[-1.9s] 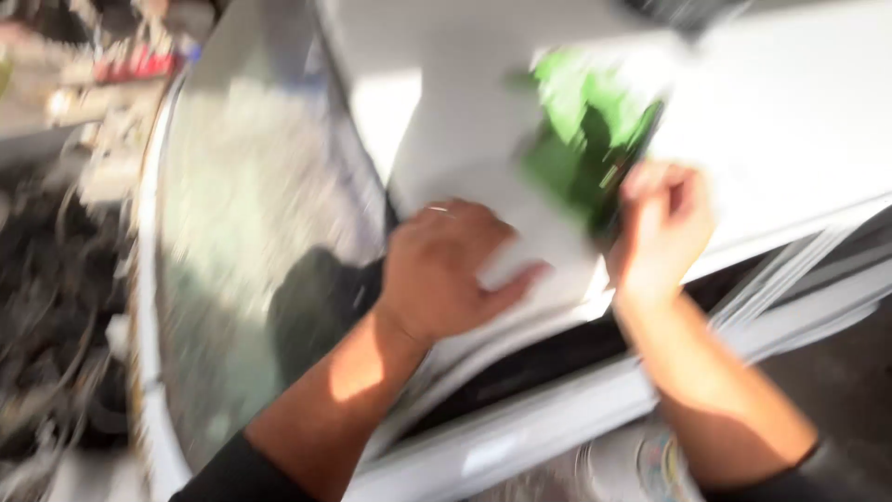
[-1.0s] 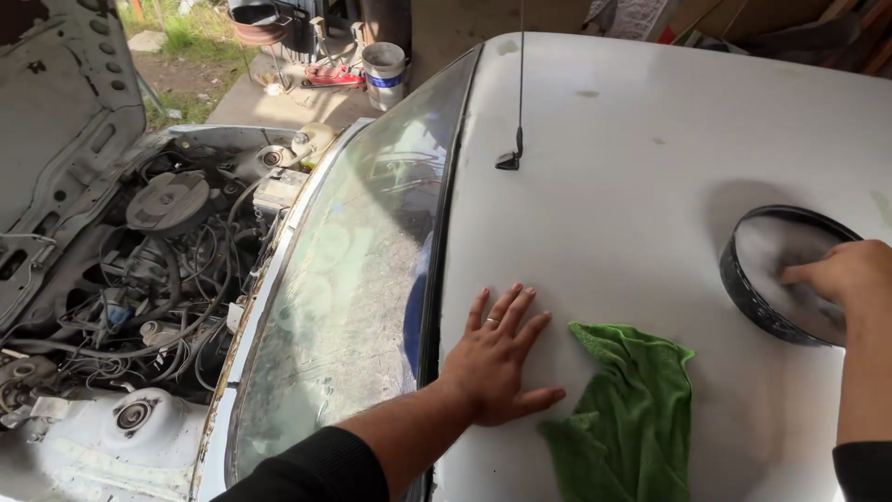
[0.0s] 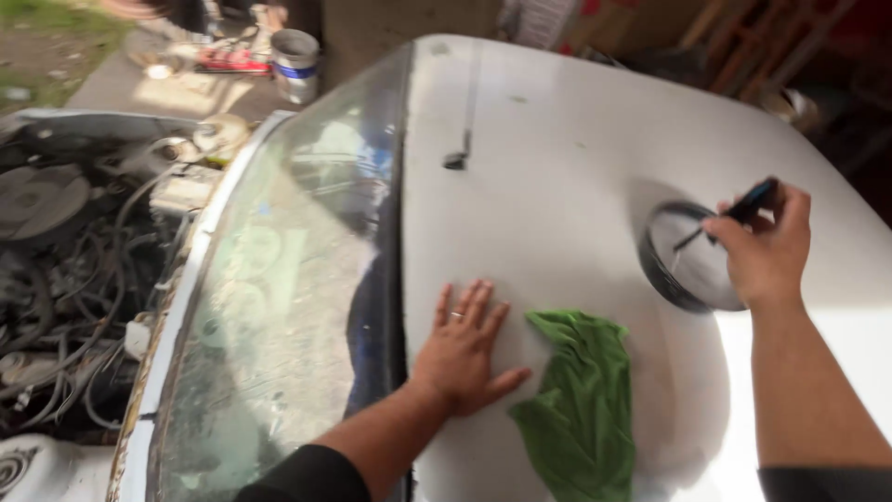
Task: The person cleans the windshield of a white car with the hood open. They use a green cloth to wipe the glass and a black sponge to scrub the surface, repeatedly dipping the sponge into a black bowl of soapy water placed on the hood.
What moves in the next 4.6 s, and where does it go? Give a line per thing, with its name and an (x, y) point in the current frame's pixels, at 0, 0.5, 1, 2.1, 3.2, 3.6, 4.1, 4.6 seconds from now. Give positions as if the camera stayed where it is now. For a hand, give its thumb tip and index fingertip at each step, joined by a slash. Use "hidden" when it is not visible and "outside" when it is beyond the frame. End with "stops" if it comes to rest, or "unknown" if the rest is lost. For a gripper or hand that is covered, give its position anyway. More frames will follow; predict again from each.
black and blue sponge block: (732, 213) (442, 221) (415, 153) (424, 144) (421, 139) (427, 160) (428, 143) (414, 133)
left hand: (523, 364)/(496, 294) (493, 356)/(466, 292) (510, 350)/(486, 282) (519, 317)/(510, 290) (527, 303)/(518, 287) (518, 291)/(510, 280) (522, 292)/(512, 281) (536, 295)/(530, 287)
right hand: (695, 222)/(747, 187) (428, 233)/(441, 200) (395, 162)/(406, 149) (415, 147)/(428, 145) (414, 147)/(429, 146) (414, 146)/(429, 145) (418, 143)/(434, 141) (411, 146)/(425, 145)

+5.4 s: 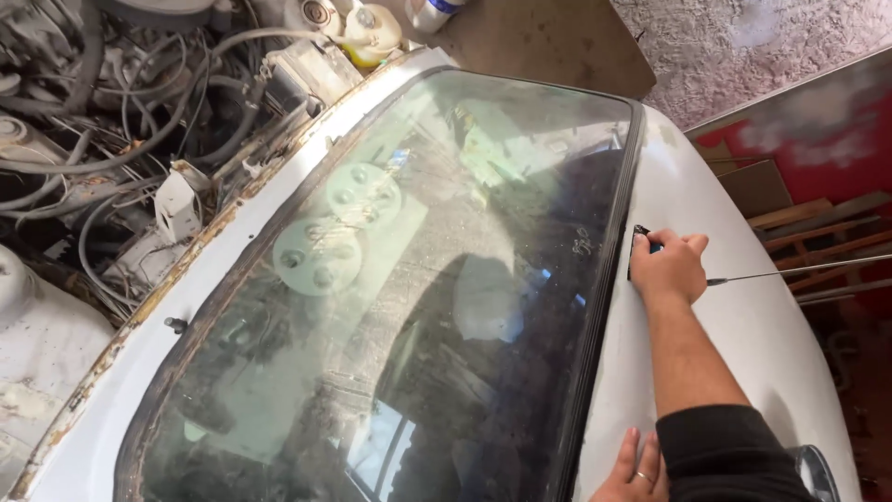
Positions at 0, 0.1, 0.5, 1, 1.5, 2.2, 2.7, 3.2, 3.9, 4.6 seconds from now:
black and blue sponge block: (647, 247) (633, 264) (645, 247) (643, 264) (637, 263) (649, 250) (633, 261) (633, 249) (643, 344) outside
left hand: (665, 482)/(665, 463) (651, 458)/(661, 445) (658, 450)/(671, 438) (651, 439)/(659, 434) (647, 459)/(656, 447) (662, 470)/(661, 448) (642, 448)/(646, 436) (648, 467)/(667, 439) outside/(677, 466) outside/(677, 473)
right hand: (633, 252)/(642, 256) (636, 248)/(646, 252) (633, 247)/(643, 251) (639, 245)/(646, 250) (640, 252)/(647, 256) (638, 250)/(646, 256) (633, 244)/(641, 247) (634, 234)/(641, 241) (640, 328)/(650, 320) outside

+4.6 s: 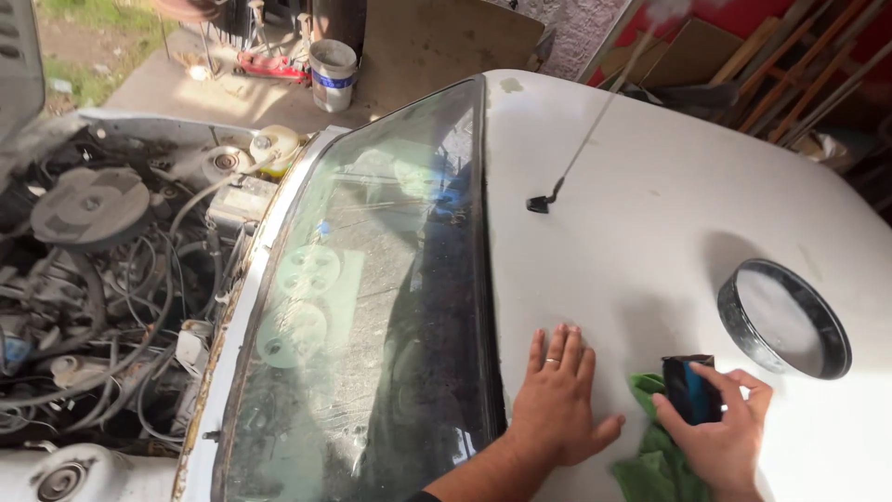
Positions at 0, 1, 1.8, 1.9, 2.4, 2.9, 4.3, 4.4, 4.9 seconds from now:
green cloth: (658, 453) (652, 415) (551, 335) (555, 355) (548, 360) (542, 345) (536, 314) (546, 359) (535, 360)
black and blue sponge block: (691, 389) (739, 371) (729, 439) stops
left hand: (617, 424)/(579, 348) (655, 492)/(664, 457) (622, 394)/(558, 320) (616, 392)/(567, 322) (591, 350)/(547, 282) (574, 310)/(517, 253) (586, 302)/(517, 247) (606, 364)/(535, 290) (553, 303)/(512, 260)
right hand: (658, 401)/(698, 370) (744, 368)/(757, 360) (697, 443)/(745, 428) stops

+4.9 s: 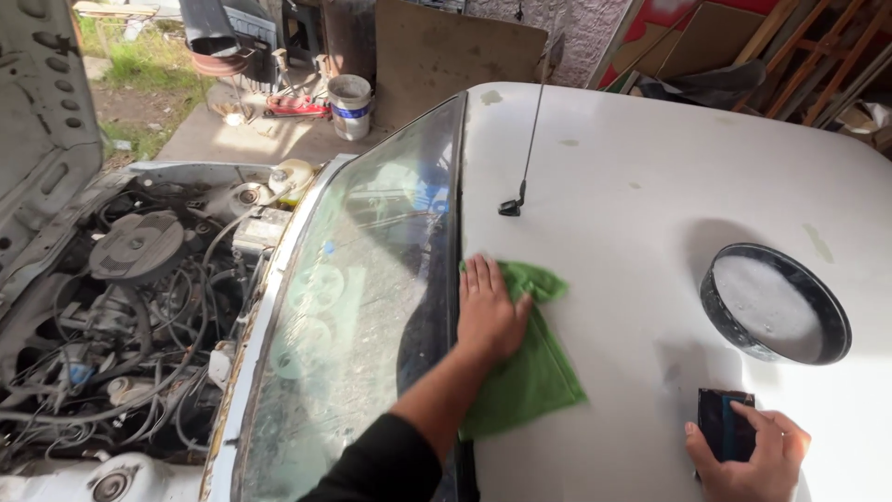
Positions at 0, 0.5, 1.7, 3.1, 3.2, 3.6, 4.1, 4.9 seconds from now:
green cloth: (521, 351) (493, 231) (595, 475) stops
black and blue sponge block: (726, 424) (721, 435) (719, 421) (735, 414) (739, 420) (735, 426) (739, 425) (760, 296)
left hand: (526, 293)/(486, 256) (487, 174)/(473, 154) outside (508, 320)/(473, 276) (508, 287)/(469, 249) (509, 240)/(469, 211) (587, 473)/(529, 395) outside/(598, 471)
right hand: (691, 431)/(740, 414) (688, 444)/(737, 420) (691, 431)/(738, 408) (702, 418)/(750, 405) (705, 422)/(754, 409) (700, 431)/(751, 413) (700, 424)/(754, 403) (746, 326)/(764, 289)

